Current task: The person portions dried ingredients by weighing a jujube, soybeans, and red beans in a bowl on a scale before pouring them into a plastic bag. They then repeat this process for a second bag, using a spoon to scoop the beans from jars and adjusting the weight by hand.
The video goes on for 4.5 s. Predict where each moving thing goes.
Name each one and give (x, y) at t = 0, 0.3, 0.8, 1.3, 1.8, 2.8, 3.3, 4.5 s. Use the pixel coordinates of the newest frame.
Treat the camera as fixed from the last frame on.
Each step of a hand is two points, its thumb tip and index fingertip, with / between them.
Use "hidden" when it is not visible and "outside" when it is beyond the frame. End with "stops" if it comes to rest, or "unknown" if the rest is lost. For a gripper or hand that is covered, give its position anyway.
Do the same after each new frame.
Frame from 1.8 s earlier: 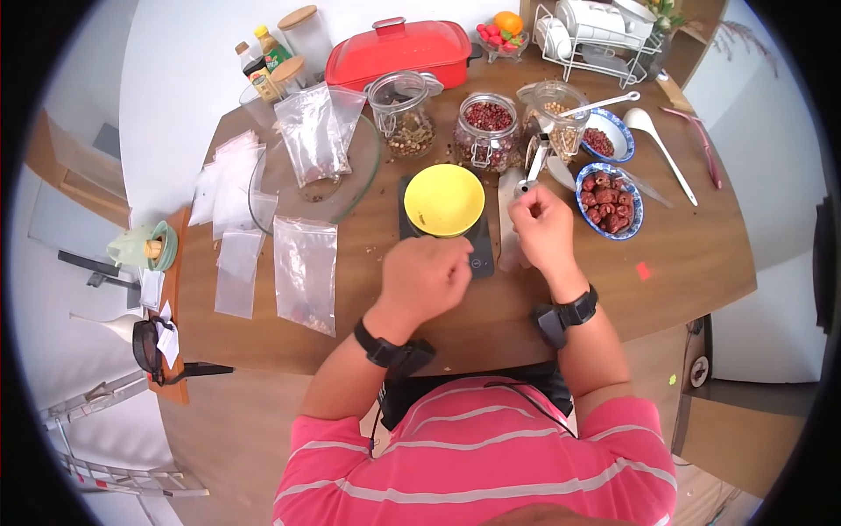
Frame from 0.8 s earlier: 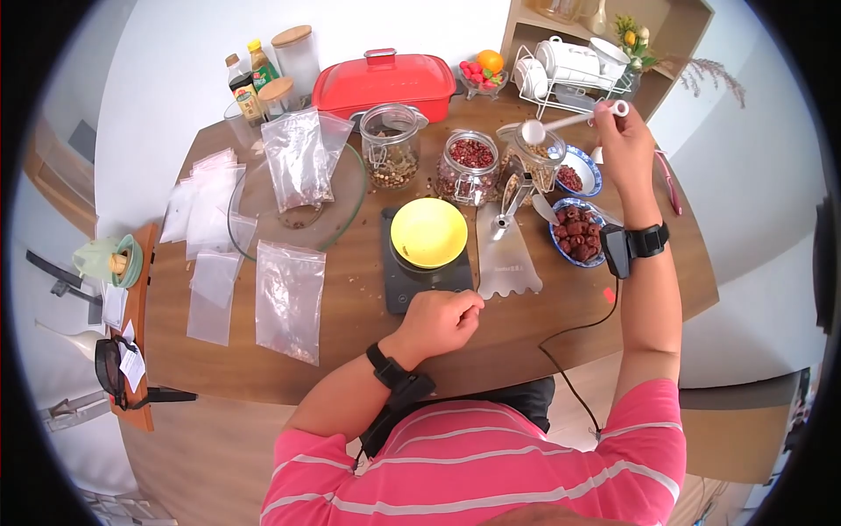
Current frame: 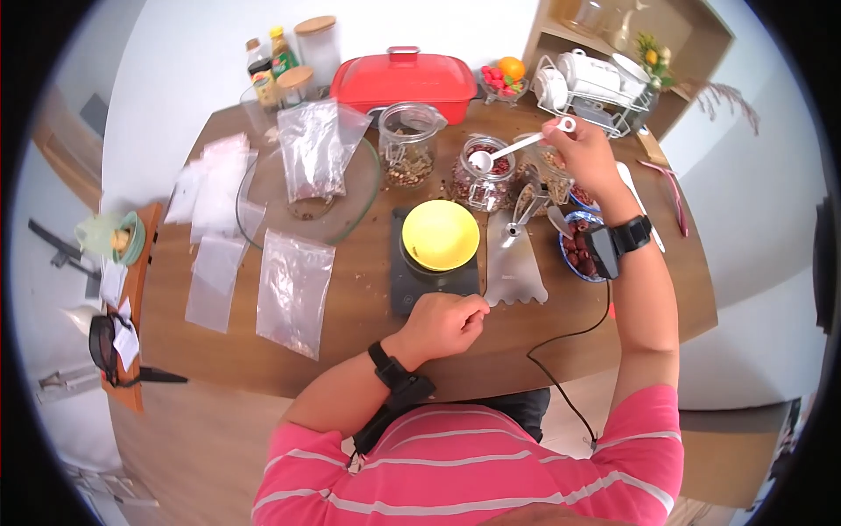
small white long-handled spoon: (520, 143) (519, 146) (517, 146) (532, 145) (540, 142) (481, 197) (536, 123) (531, 139)
right hand: (548, 129)/(544, 135) (547, 129)/(543, 132) (546, 126)/(540, 132) (564, 132)/(560, 134) (575, 132)/(568, 134) (502, 179)/(497, 179) (561, 95)/(562, 111) (563, 118)/(562, 127)

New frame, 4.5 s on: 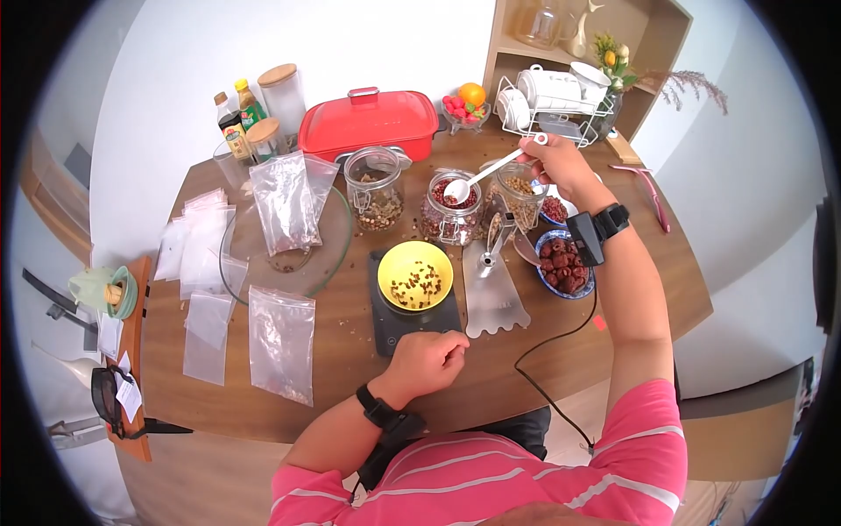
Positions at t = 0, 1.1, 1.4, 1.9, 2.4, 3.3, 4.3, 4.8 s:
yellow bowl: (415, 276) (415, 276) (415, 276) (415, 276) (417, 275) (432, 272) (438, 262) (426, 273)
small white long-handled spoon: (494, 167) (475, 174) (571, 160) (555, 184) stops
clear zip plastic bag: (281, 342) (281, 342) (281, 342) (281, 342) (281, 342) (281, 342) (404, 332) (405, 341)
left hand: (458, 350)/(463, 345) (454, 352)/(459, 348) (457, 354)/(461, 351) (456, 352)/(460, 347) (453, 347)/(456, 341) (386, 315)/(394, 310) (410, 306)/(412, 296) (410, 302)/(412, 295)
right hand: (523, 142)/(522, 151) (508, 158)/(502, 156) (609, 153)/(603, 157) (600, 221)/(604, 211) (443, 272)/(451, 257) (453, 272)/(456, 259) (454, 277)/(467, 248) (442, 312)/(457, 263)

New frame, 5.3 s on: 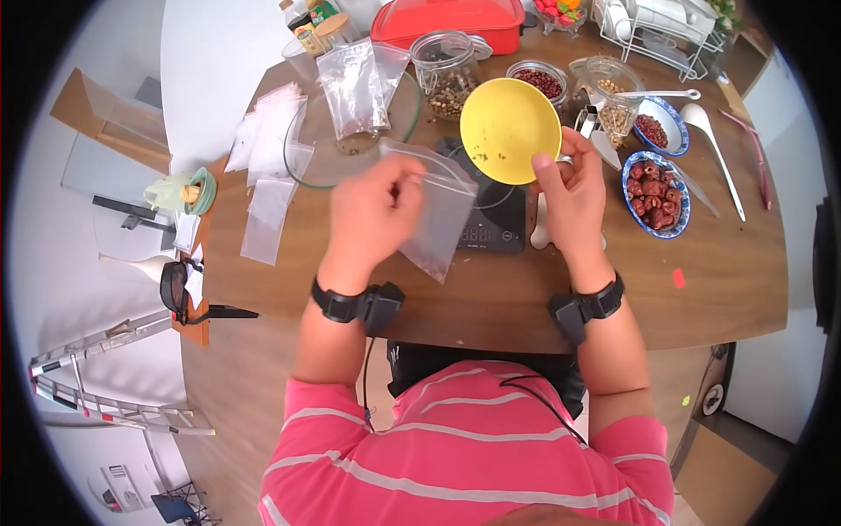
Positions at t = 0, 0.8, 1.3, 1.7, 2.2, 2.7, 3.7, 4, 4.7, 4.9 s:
yellow bowl: (510, 130) (489, 162) (488, 162) (488, 162) (485, 164) (475, 164) stops
small white long-handled spoon: (652, 93) (652, 93) (652, 93) (652, 93) (652, 86) outside (458, 57) (468, 48) (478, 37) (482, 30)
clear zip plastic bag: (430, 208) (355, 196) (346, 214) stops
left hand: (413, 182)/(419, 175) (339, 172)/(335, 172) (341, 176)/(335, 185) (443, 191)/(442, 179) (465, 206)/(469, 195) (456, 208)/(458, 194) (456, 210)/(457, 204) stops
right hand: (536, 155)/(558, 130) (510, 172)/(529, 172) (539, 179)/(546, 199) (683, 169)/(675, 196) (668, 64)/(666, 82) outside (445, 33)/(456, 39) (460, 23)/(467, 29) (486, 8)/(485, 12) (494, 5)/(494, 8)

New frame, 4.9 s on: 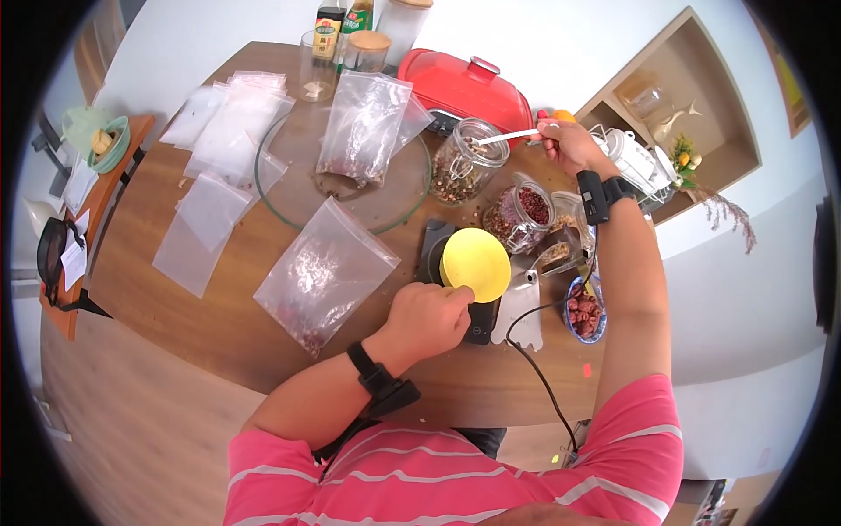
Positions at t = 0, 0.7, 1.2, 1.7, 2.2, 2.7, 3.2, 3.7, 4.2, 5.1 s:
yellow bowl: (476, 264) (479, 264) (482, 266) (484, 267) (480, 268) (487, 269) (480, 268) (480, 270) (506, 294) (549, 309)
small white long-handled spoon: (509, 135) (534, 141) (542, 217) (534, 243) (658, 225) (611, 276) (606, 282) stops
clear zip plastic bag: (326, 275) (326, 275) (326, 275) (326, 275) (326, 275) (326, 275) (326, 275) (326, 275) (358, 298) (435, 312)
left hand: (462, 307)/(464, 303) (462, 307)/(466, 303) (462, 306)/(468, 301) (464, 304)/(471, 297) (457, 298)/(465, 289) (468, 304)/(474, 296) (469, 323)/(484, 312) (429, 279)/(452, 259) (377, 287)/(382, 277) (471, 302)/(475, 293)
right hand: (538, 124)/(535, 126) (576, 139)/(570, 140) (578, 194)/(573, 191) (566, 237)/(559, 237) (692, 262)/(684, 253) (630, 299)/(625, 294) (577, 340)/(578, 333) (490, 281)/(495, 280) (526, 291)/(515, 279) (512, 333)/(558, 271)

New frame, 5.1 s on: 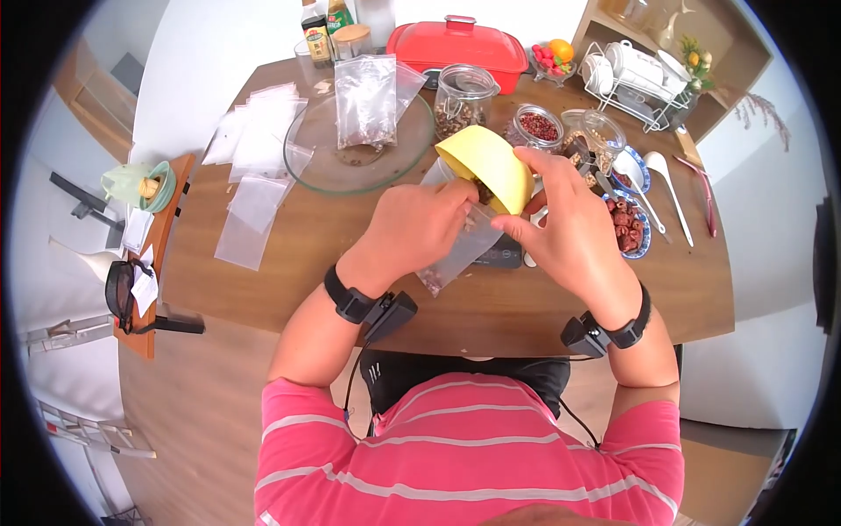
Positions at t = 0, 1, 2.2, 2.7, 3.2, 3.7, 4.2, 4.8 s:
yellow bowl: (485, 167) (496, 189) (491, 189) stops
clear zip plastic bag: (455, 237) (398, 141) (362, 107) (362, 107) (362, 107) (362, 107) (367, 99) (370, 98)
left hand: (465, 208)/(469, 200) (378, 116)/(374, 111) (456, 210)/(472, 206) (460, 211)/(471, 205) (462, 212)/(471, 211) (453, 202)/(462, 202) (386, 144)/(354, 117) (360, 130)/(348, 128)
right hand: (502, 224)/(522, 152) (520, 193)/(525, 193) (532, 206)/(528, 201) (527, 200)/(526, 198) (526, 211)/(524, 206) (520, 210)/(517, 206) (528, 209)/(525, 206) (528, 212)/(524, 209)

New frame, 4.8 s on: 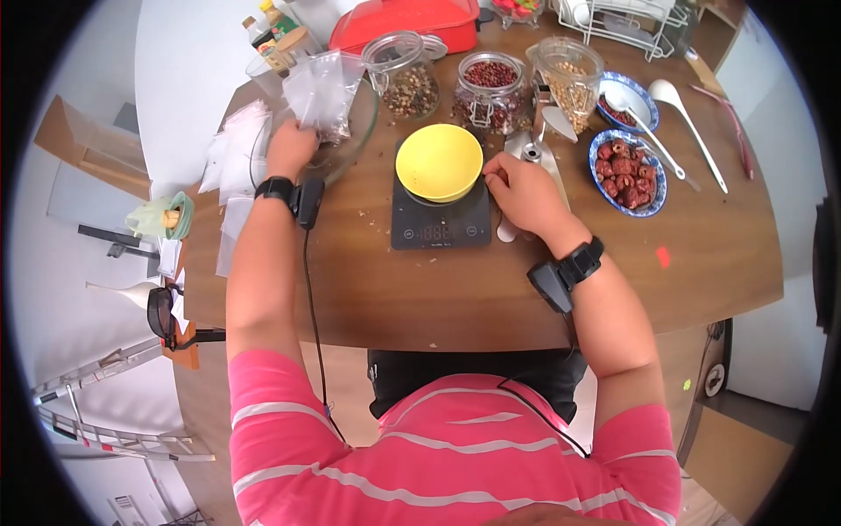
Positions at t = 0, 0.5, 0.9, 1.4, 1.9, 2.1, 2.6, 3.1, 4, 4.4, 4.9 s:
clear zip plastic bag: (318, 96) (349, 149) (418, 163) (403, 138) (405, 134) (402, 130) (405, 132) (414, 117) (429, 109) (419, 115) (401, 118)
left hand: (310, 131)/(303, 131) (306, 183)/(361, 155) (354, 178)/(410, 178) (345, 162)/(353, 142) (347, 129)/(349, 111) (347, 117)/(346, 99) (358, 97)/(366, 85) (391, 78)/(391, 65) (398, 67)/(377, 31) (369, 86)/(349, 76) (325, 103)/(330, 99)
right hand: (491, 177)/(489, 174) (481, 165)/(484, 157) (459, 148)/(461, 148) (463, 153)/(468, 148) (469, 154)/(479, 125) (475, 147)/(489, 111) (476, 152)/(484, 134) (484, 150)/(489, 126) (487, 145)/(487, 130) (492, 141)/(488, 133) (491, 136)/(489, 127)

